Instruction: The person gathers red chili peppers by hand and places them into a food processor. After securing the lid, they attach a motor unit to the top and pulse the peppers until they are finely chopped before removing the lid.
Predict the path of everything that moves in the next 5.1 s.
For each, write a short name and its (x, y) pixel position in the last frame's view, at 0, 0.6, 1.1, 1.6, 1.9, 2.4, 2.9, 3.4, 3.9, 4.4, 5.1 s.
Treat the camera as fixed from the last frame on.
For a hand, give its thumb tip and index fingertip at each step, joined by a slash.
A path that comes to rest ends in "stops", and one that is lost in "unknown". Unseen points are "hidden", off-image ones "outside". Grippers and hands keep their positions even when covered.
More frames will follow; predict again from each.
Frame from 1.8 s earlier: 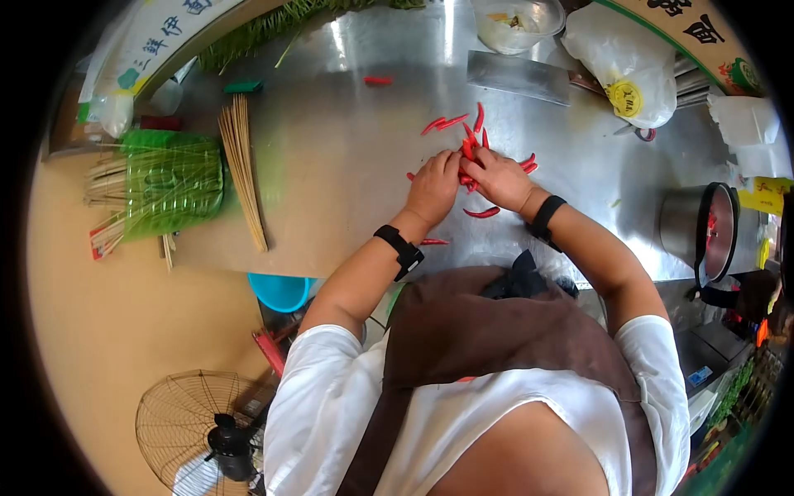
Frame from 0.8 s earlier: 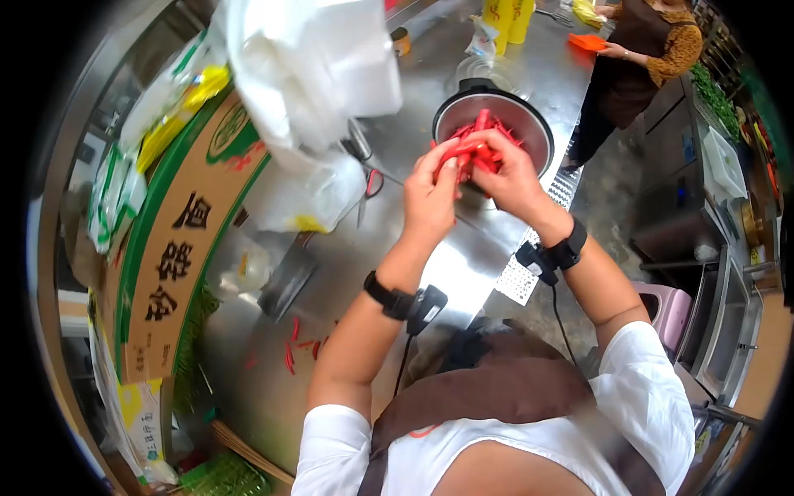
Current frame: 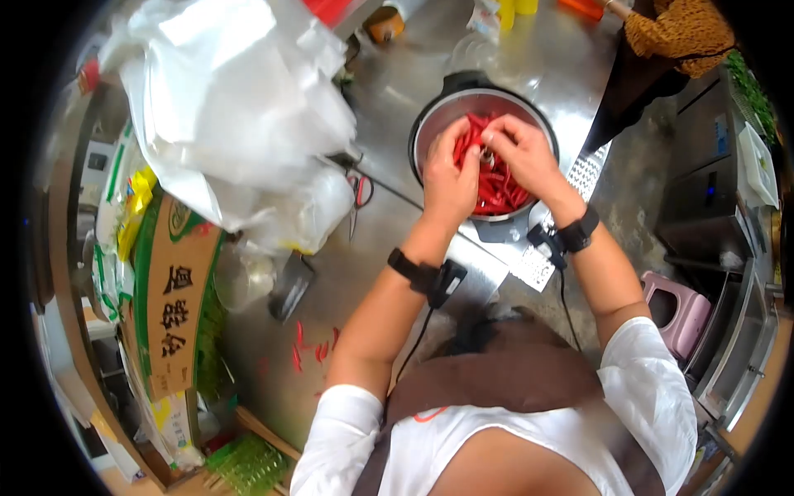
small bunch of red chili peppers: hidden (391, 235) (346, 314) (330, 366) (333, 365) (294, 341) (306, 366) (315, 365) (327, 371) (316, 331) (396, 193)
left hand: (469, 147)/(463, 123) (345, 368)/(328, 359) (351, 397)/(321, 395) (317, 390)/(313, 385) (292, 382)/(287, 379) (298, 357)/(292, 353) (301, 376)/(298, 369) (312, 360)/(309, 356) (345, 392)/(338, 379) (345, 387)/(344, 381) (352, 379)/(348, 374)
right hand: (488, 133)/(488, 135) (415, 265)/(394, 250) (362, 304)/(355, 300) (342, 360)/(335, 352) (341, 353)/(335, 347) (303, 333)/(298, 328) (318, 358)/(308, 355) (325, 357)/(317, 351) (338, 362)/(335, 356) (326, 328)/(320, 317) (396, 208)/(403, 186)

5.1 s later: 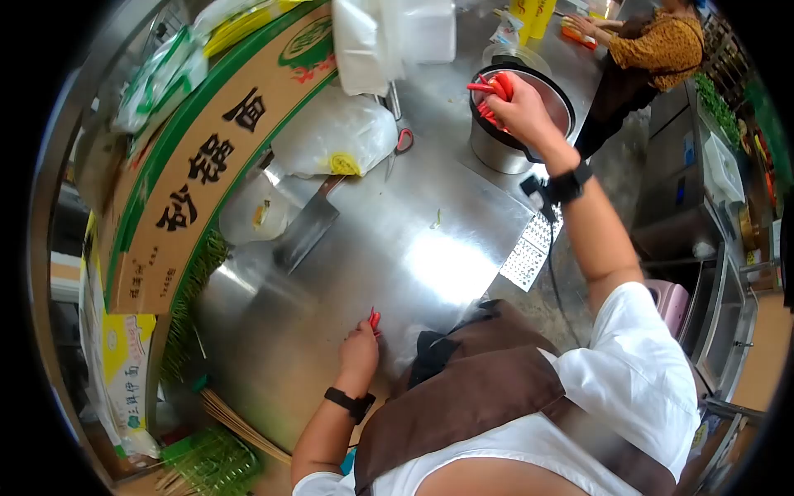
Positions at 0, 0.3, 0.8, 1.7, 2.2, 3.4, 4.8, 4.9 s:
a few red chili peppers: (373, 321) (370, 313) (352, 312) (522, 106) hidden hidden hidden hidden
single curved red chili pepper: hidden (403, 322) (403, 322) (404, 323) (405, 323) (346, 410) (360, 312) (408, 242)
left hand: (368, 335)/(363, 330) (370, 325)/(362, 320) (362, 310)/(360, 308) (531, 110)/(517, 96) (398, 326)/(399, 313) (333, 405)/(337, 406) (325, 339)/(334, 310) (350, 320)/(353, 297)
right hand: (486, 103)/(489, 93) (543, 103)/(548, 81) (434, 248)/(428, 236) (518, 222)/(513, 214) (458, 241)/(451, 235) (224, 219)/(224, 208) (361, 328)/(364, 316) (403, 261)/(406, 250)

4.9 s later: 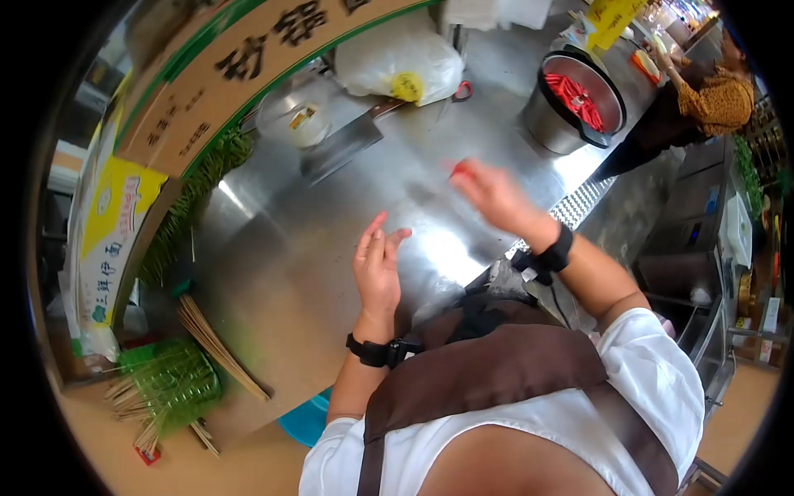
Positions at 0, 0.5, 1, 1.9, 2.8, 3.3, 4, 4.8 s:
steel food processor bowl: (573, 102) (573, 102) (573, 102) (574, 88) (580, 84) (584, 80) (579, 85) (570, 96)
clear round plastic lid: (608, 61) (608, 61) (608, 61) (613, 46) (585, 76) (582, 77) stops
black and steel motor unit: hidden hidden hidden (470, 15) (470, 15) (470, 15) (470, 15) (502, 24)
left hand: (375, 233)/(382, 214) (509, 179)/(499, 167) (555, 136)/(532, 131) (564, 97)/(546, 100) (576, 88)/(547, 80) (579, 86)/(556, 72) (574, 93)/(548, 92) (567, 106)/(555, 118)
right hand: (454, 182)/(457, 175) (602, 90)/(604, 75) (622, 121)/(629, 107) (614, 66)/(613, 58) (614, 115)/(604, 90) (613, 113)/(596, 84) (567, 21)/(553, 9) (478, 25)/(472, 24)

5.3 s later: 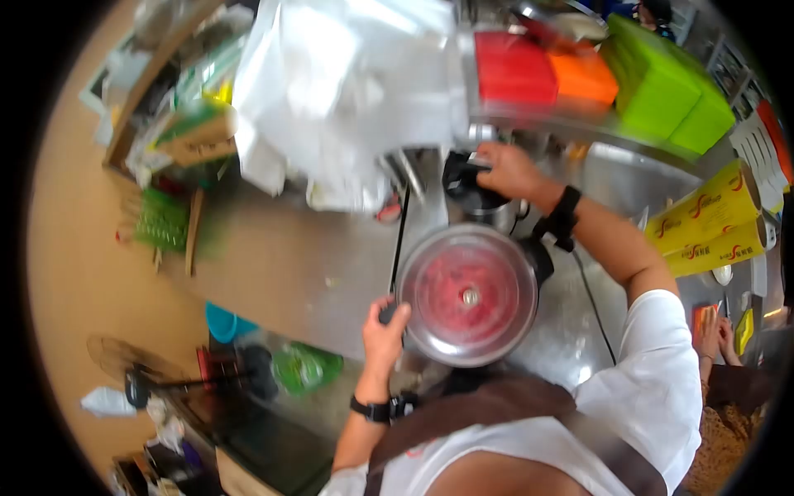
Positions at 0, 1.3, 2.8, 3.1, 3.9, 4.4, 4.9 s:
steel food processor bowl: (468, 296) (460, 290) (464, 289) (465, 286) (452, 258) (458, 280) (454, 309)
clear round plastic lid: (468, 295) (468, 295) (468, 295) (468, 295) (457, 254) (463, 274) (463, 299)
black and steel motor unit: (478, 186) (442, 292) (434, 301) (441, 294) (431, 249) (438, 294) (438, 328)
left hand: (407, 305)/(393, 299) (397, 280)/(400, 282) (398, 272)/(401, 279) (406, 274)/(399, 281) (409, 258)/(412, 270) (411, 286)/(419, 302) (410, 302)/(418, 315)
right hand: (483, 175)/(479, 156) (487, 270)/(454, 241) (408, 229)/(458, 279) (410, 284)/(464, 277) (431, 250)/(464, 227) (444, 289)/(468, 268) (453, 334)/(484, 304)

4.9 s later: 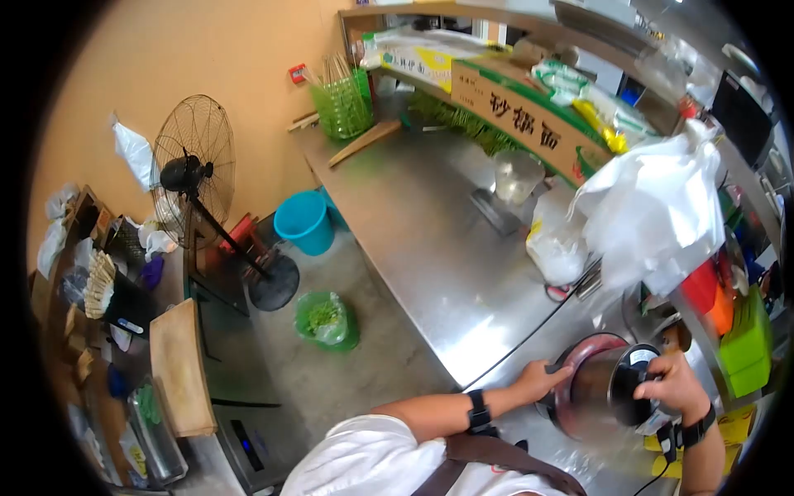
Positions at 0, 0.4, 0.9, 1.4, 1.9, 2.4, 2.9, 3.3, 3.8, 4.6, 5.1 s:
steel food processor bowl: (591, 387) (591, 381) (593, 378) (593, 390) (587, 394) (593, 385) (609, 376) (618, 386) (618, 390) (584, 407) (598, 407)
clear round plastic lid: (593, 386) (597, 380) (595, 378) (597, 389) (591, 393) (597, 384) (611, 375) (621, 385) (622, 389) (599, 406) (610, 405)
black and steel motor unit: (620, 386) (620, 376) (623, 372) (636, 385) (633, 389) (638, 377) (651, 363) (660, 371) (667, 378) (656, 395) (664, 391)
left hand: (572, 363)/(553, 375) (577, 358)/(561, 372) (575, 362)/(558, 371) (569, 378)/(547, 385) (566, 380)/(544, 388) (571, 369)/(552, 379) (585, 356)/(571, 366) (604, 354)/(583, 357) (602, 361)/(588, 367) (570, 365)/(561, 362) (583, 373)/(563, 368)
right hand: (636, 391)/(649, 385) (642, 380)/(654, 376) (641, 384)/(657, 375) (643, 397)/(656, 383) (637, 400)/(647, 386) (638, 388)/(648, 373) (648, 367)/(655, 357) (666, 368)/(669, 367) (666, 376)/(677, 379) (654, 384)/(655, 381) (654, 388)/(659, 386)

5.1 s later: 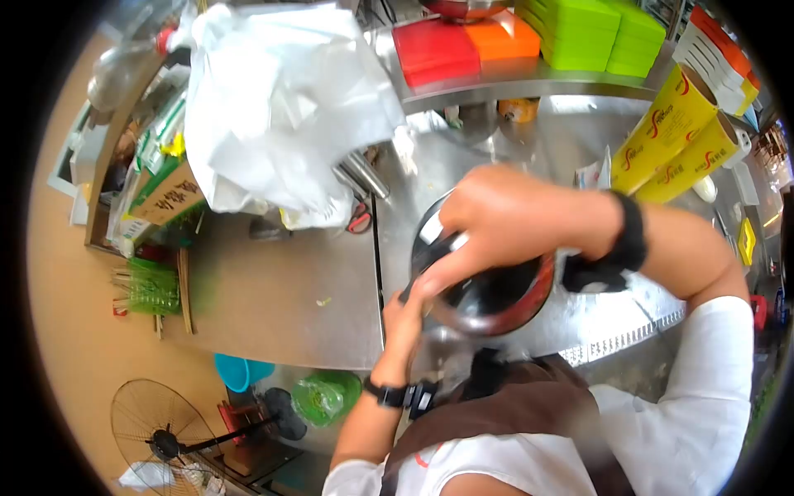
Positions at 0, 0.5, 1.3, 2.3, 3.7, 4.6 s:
steel food processor bowl: (486, 275) (510, 265) (457, 315) (502, 282) (453, 323) (510, 257)
clear round plastic lid: (486, 272) (517, 262) (461, 316) (498, 286) (462, 318) (510, 252)
black and steel motor unit: (478, 254) (527, 244) (447, 317) (495, 275) (459, 310) (525, 230)
left hand: (420, 283)/(413, 287) (446, 263)/(439, 271) (391, 319)/(385, 312) (437, 285)/(437, 289) (393, 315)/(385, 304) (453, 255)/(454, 269)
right hand: (435, 291)/(476, 243) (484, 268)/(524, 227) (406, 342)/(438, 285) (455, 297)/(495, 249) (414, 341)/(442, 287) (496, 253)/(538, 216)

